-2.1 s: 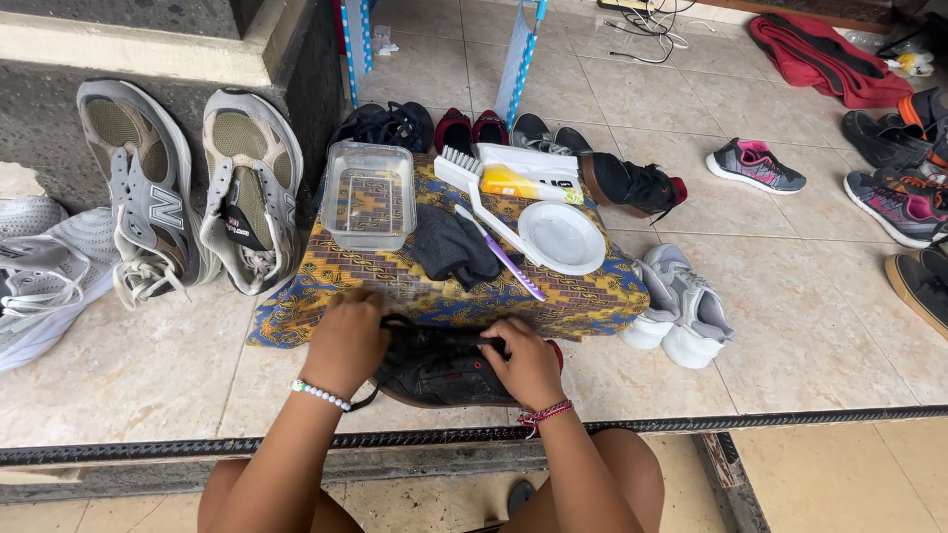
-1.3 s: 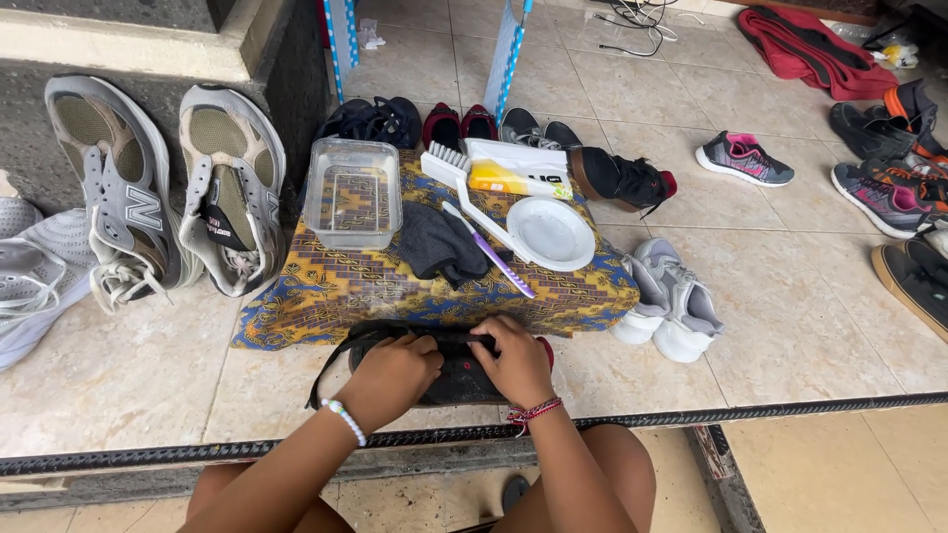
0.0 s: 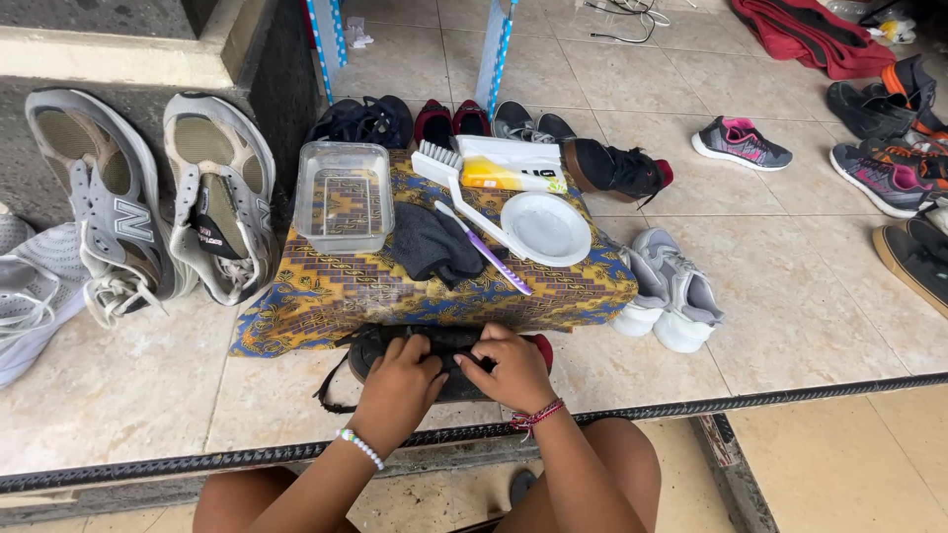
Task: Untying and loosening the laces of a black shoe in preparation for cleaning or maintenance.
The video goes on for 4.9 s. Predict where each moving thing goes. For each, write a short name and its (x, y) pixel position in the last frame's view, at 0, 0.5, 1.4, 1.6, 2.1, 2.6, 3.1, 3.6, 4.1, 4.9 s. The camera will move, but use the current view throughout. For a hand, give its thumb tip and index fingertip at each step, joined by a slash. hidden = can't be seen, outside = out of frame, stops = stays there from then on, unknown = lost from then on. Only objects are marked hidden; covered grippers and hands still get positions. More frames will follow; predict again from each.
black shoelace: (330, 381) (359, 343) (434, 362) (427, 360) (432, 348) (431, 339) (434, 347) (438, 371) (428, 396) (419, 392)
left hand: (443, 380)/(429, 375) (429, 374)/(433, 371) (450, 371)/(456, 378) (423, 344)/(427, 384) (434, 364)/(436, 373) (435, 377)/(436, 348) (432, 345)/(436, 348) (432, 377)/(437, 380) (425, 386)/(421, 400) (426, 397)/(431, 413)

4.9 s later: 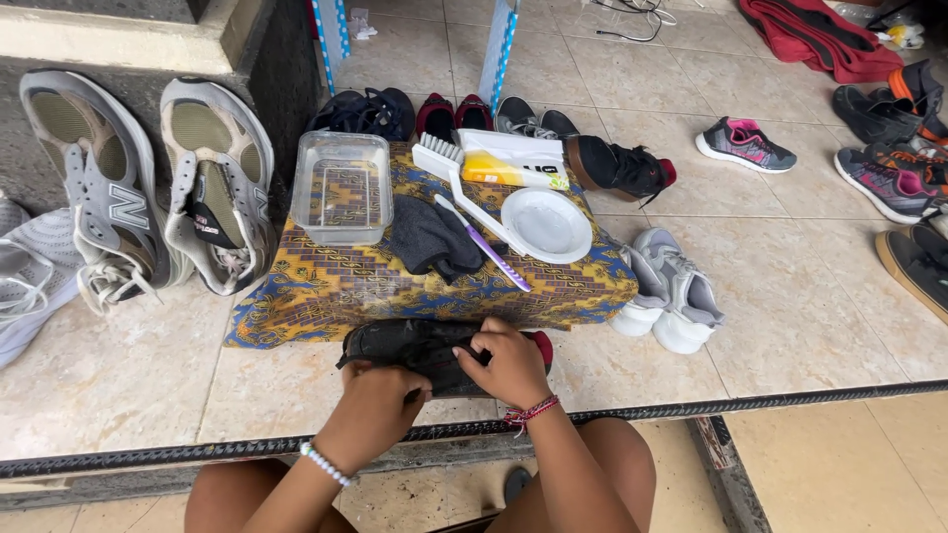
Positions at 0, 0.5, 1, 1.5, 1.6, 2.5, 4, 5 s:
black shoelace: (415, 388) (399, 360) (375, 373) (324, 352) (324, 357) (330, 360) (370, 341) (448, 339)
left hand: (422, 393)/(427, 410) (402, 360)/(398, 334) (396, 328)/(404, 323) (415, 338)/(419, 339) (414, 339)/(408, 338) (422, 358)/(422, 351) (423, 375)/(421, 333) (414, 352)/(414, 349)
right hand: (456, 350)/(484, 361) (459, 356)/(487, 376) (469, 343)/(495, 369) (470, 345)/(495, 369) (471, 345)/(493, 370) (459, 338)/(474, 353) (449, 341)/(450, 335) (489, 343)/(479, 333)

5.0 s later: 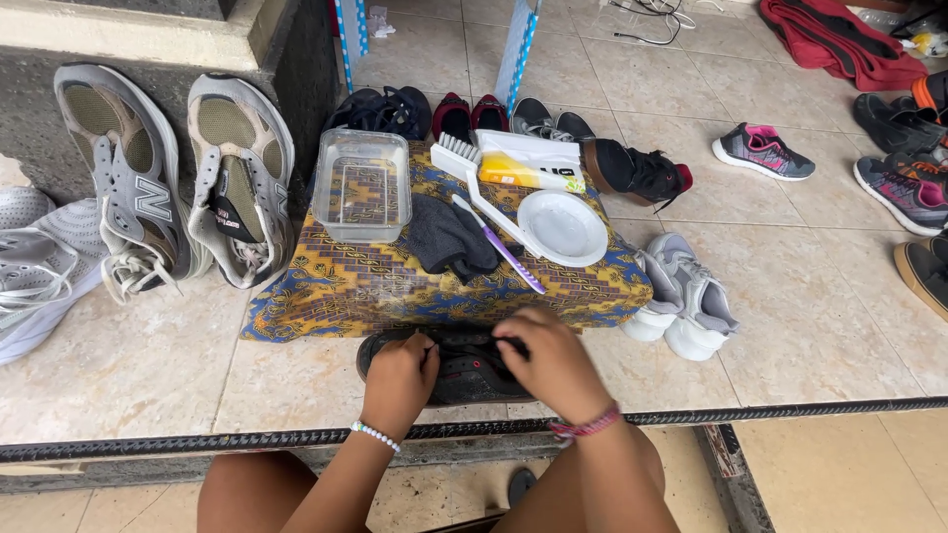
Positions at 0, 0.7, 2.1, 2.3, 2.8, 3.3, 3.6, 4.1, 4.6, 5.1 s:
black shoelace: (462, 339) (455, 341) (456, 336) (431, 331) (451, 338) (451, 340) (454, 338) (450, 336) (440, 331) (440, 335)
left hand: (428, 351)/(428, 348) (436, 339)/(430, 330) (439, 324)/(433, 323) (412, 311)/(420, 310) (440, 325)/(446, 324) (443, 348)/(440, 337) (446, 327)/(443, 330) (450, 319)/(432, 316) (430, 310)/(428, 315) (447, 321)/(429, 329)
right hand: (504, 345)/(494, 334) (478, 347)/(471, 340) (490, 343)/(481, 339) stops

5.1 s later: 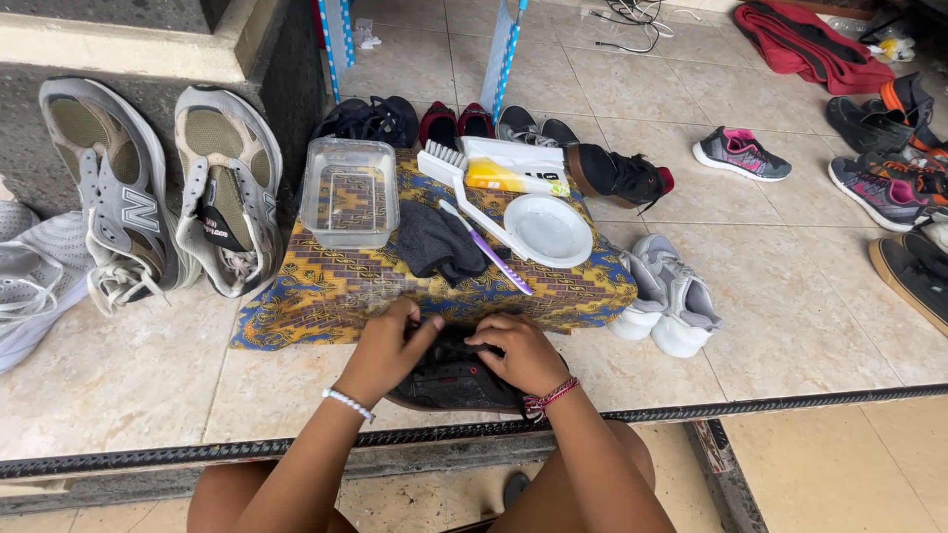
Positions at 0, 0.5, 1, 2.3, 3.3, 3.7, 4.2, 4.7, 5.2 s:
black shoelace: (430, 335) (433, 328) (441, 338) (389, 336) (333, 368) (331, 355) (325, 361) (330, 371) (329, 370)
left hand: (436, 321)/(419, 329) (424, 321)/(432, 325) (437, 342)/(429, 323) (402, 329)/(404, 313) (422, 378)/(431, 367) (421, 352)/(419, 352) (423, 396)/(411, 334) (450, 401)/(433, 335) (446, 404)/(431, 327)
right hand: (478, 347)/(472, 345) (479, 341)/(469, 339) (479, 340)/(469, 336) (478, 338)/(468, 335) (477, 337)/(468, 334) (478, 336)/(469, 332) (457, 359)/(452, 353) (444, 359)/(439, 356) (437, 357)/(434, 359)

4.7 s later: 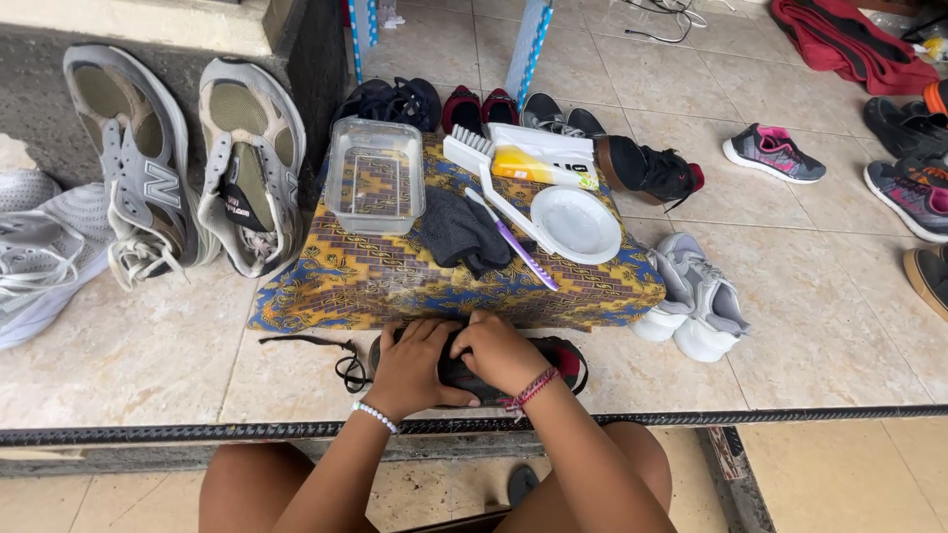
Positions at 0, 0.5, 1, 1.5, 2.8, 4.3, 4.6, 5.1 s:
black shoelace: (350, 363) (350, 362) (349, 368) (349, 365) (366, 361) (364, 364) (377, 371) (355, 364)
left hand: (471, 399)/(455, 330) (466, 402)/(453, 322) (451, 381)/(455, 326) (443, 368)/(447, 365) (391, 326)/(394, 364) (451, 361)/(464, 357) (389, 331)/(402, 342) (429, 357)/(436, 354)
right hand: (465, 355)/(459, 351) (460, 353)/(456, 354) (503, 323)/(487, 330) (495, 328)/(486, 337) (492, 342)/(481, 341) (520, 341)/(512, 335) stops

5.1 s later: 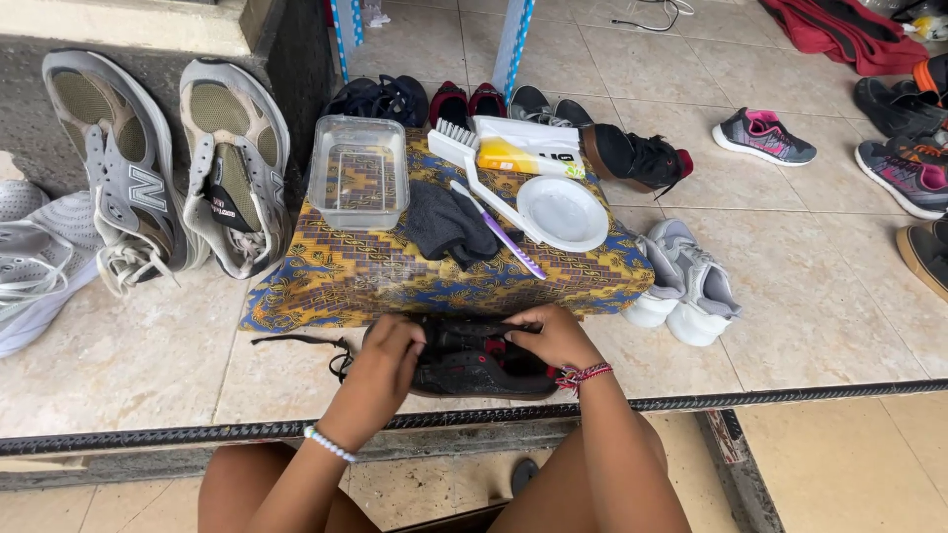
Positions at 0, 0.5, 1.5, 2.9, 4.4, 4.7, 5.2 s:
left hand: (416, 348)/(423, 345) (449, 379)/(432, 356) (412, 371)/(431, 363) (444, 335)/(438, 336) (405, 359)/(400, 336) (431, 352)/(433, 347) (523, 380)/(538, 377)

